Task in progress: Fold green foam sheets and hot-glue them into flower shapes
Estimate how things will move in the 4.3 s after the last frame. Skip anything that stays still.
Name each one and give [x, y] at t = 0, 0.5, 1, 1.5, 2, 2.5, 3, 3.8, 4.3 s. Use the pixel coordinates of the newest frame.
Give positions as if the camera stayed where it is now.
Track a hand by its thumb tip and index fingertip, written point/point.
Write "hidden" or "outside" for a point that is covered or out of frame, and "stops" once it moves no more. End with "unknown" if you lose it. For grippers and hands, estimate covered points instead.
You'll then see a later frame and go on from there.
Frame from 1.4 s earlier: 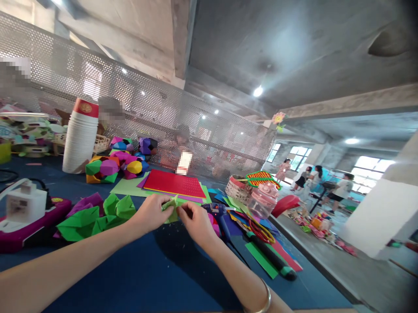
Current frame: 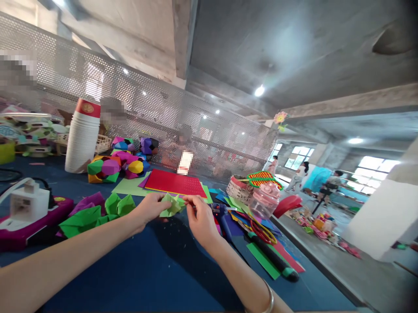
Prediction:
light green folded foam flower: [172, 206] [176, 209] [176, 213] [176, 214] [176, 213] [173, 208] [172, 205] [169, 207] [170, 209]
blue hot glue gun: [221, 217] [221, 217] [221, 217] [221, 217] [221, 217] [221, 217] [216, 199] [195, 218] [194, 220]
left hand: [176, 204]/[177, 205] [182, 202]/[183, 204] [178, 213]/[184, 210] [175, 211]/[179, 212] [176, 213]/[179, 213] [176, 209]/[176, 208] [174, 205]/[173, 206] [171, 207]/[173, 210] [171, 208]/[171, 212]
right hand: [189, 204]/[183, 200] [179, 212]/[181, 221] [183, 213]/[181, 211] [184, 209]/[180, 210] [188, 203]/[182, 205] [234, 217]/[239, 207] [209, 202]/[209, 204] [193, 223]/[195, 222] [192, 224]/[198, 227]

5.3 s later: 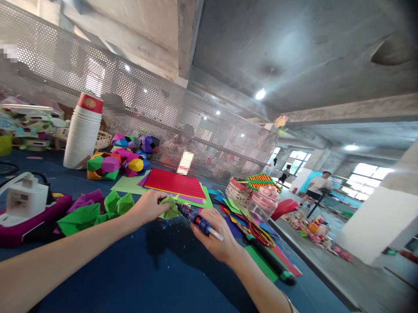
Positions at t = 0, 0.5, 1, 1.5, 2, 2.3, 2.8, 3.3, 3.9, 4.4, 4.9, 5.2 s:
light green folded foam flower: [170, 207] [169, 206] [172, 206] [174, 209] [172, 215] [174, 217] [174, 216] [173, 215] [174, 213] [175, 212] [176, 204] [177, 204]
blue hot glue gun: [197, 220] [198, 220] [224, 215] [227, 221] stops
left hand: [171, 206]/[171, 210] [170, 203]/[167, 208] [176, 206]/[176, 205] [178, 211]/[179, 211] [177, 218]/[177, 219] [177, 222]/[179, 222] [175, 221]/[177, 223] [173, 219]/[171, 223] [177, 213]/[177, 216] [177, 210]/[176, 214] [165, 195]/[162, 198] [153, 193]/[157, 182]
right hand: [193, 225]/[197, 226] [194, 224]/[196, 225] [219, 216]/[217, 218] [224, 234]/[225, 248] [180, 212]/[179, 213] [181, 216]/[180, 218] [181, 216]/[180, 220] [181, 216]/[178, 218] [180, 213]/[181, 221] [185, 209]/[182, 218] [191, 208]/[185, 207] [196, 213]/[187, 205]

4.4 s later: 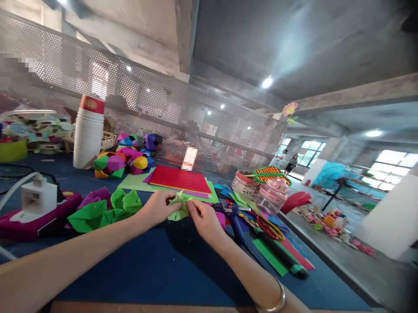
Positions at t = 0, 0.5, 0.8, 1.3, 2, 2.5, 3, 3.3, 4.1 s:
light green folded foam flower: [179, 207] [180, 198] [181, 199] [182, 200] [187, 205] [183, 209] [180, 211] [184, 208] [185, 210]
small light green foam piece: hidden [166, 189] [159, 190] [145, 191] stops
left hand: [181, 204]/[180, 208] [168, 190]/[166, 193] [157, 189]/[161, 178] [181, 210]/[183, 206] [182, 194]/[186, 197] [193, 219]/[193, 208] [177, 214]/[186, 199] [186, 204]/[186, 201] [189, 213]/[192, 205]
right hand: [188, 203]/[186, 213] [195, 203]/[189, 202] [201, 207]/[191, 200] [195, 210]/[187, 196] [196, 205]/[195, 209] [190, 207]/[190, 207] [186, 210]/[187, 205] [190, 208]/[195, 214] [193, 206]/[186, 204]

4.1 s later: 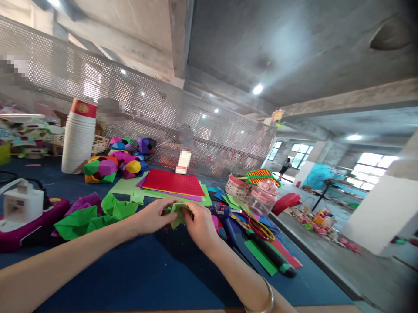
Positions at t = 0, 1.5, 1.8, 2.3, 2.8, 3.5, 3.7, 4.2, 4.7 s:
light green folded foam flower: [177, 214] [173, 208] [173, 205] [170, 208] [172, 212] stops
left hand: [181, 217]/[185, 208] [177, 201]/[170, 198] [180, 203]/[177, 204] [176, 206]/[178, 205] [175, 211]/[176, 210] [175, 214]/[174, 212] [174, 215]/[171, 214] [179, 214]/[181, 209] [179, 206]/[177, 212]

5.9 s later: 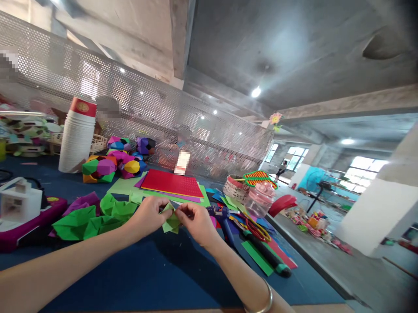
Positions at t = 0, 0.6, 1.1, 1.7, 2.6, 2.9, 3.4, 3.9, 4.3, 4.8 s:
light green folded foam flower: [172, 218] [173, 222] [173, 218] [172, 221] [175, 214] [176, 206] [173, 218] [172, 217] [171, 218] [173, 222]
left hand: [173, 212]/[170, 217] [176, 209]/[173, 217] [175, 204]/[172, 212] [174, 209]/[175, 214] [171, 205]/[170, 209] [168, 201]/[168, 203] [175, 209]/[178, 210] [176, 208]/[176, 209] [172, 208]/[174, 210] [172, 212]/[176, 213]
right hand: [175, 212]/[175, 214] [180, 214]/[178, 217] [180, 209]/[178, 209] [182, 213]/[181, 216] [178, 212]/[181, 204] [182, 208]/[185, 210] [182, 212]/[181, 211] [181, 214]/[177, 214] [178, 210]/[178, 212] [180, 213]/[179, 217]

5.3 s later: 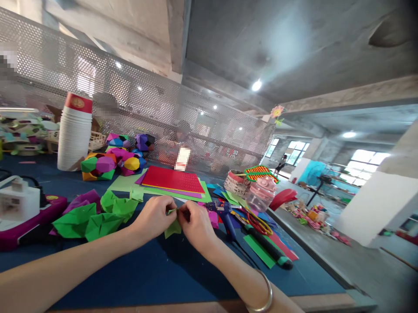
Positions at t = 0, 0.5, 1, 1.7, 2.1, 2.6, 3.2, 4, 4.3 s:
light green folded foam flower: [173, 223] [175, 227] [176, 205] [176, 212] [173, 213] [175, 213] [175, 217] [175, 223] [177, 218]
left hand: [172, 211]/[173, 215] [177, 212]/[176, 216] [170, 200]/[171, 198] [179, 203]/[179, 203] [179, 205]/[179, 205] [177, 203]/[179, 204] [176, 209]/[181, 207] [173, 211]/[175, 215] [174, 207]/[176, 209]
right hand: [181, 212]/[181, 215] [182, 216]/[178, 219] [181, 207]/[183, 209] [184, 206]/[180, 200] [182, 208]/[179, 209] [183, 200]/[181, 208] [183, 207]/[183, 212] [184, 212]/[183, 217] [185, 206]/[182, 210]

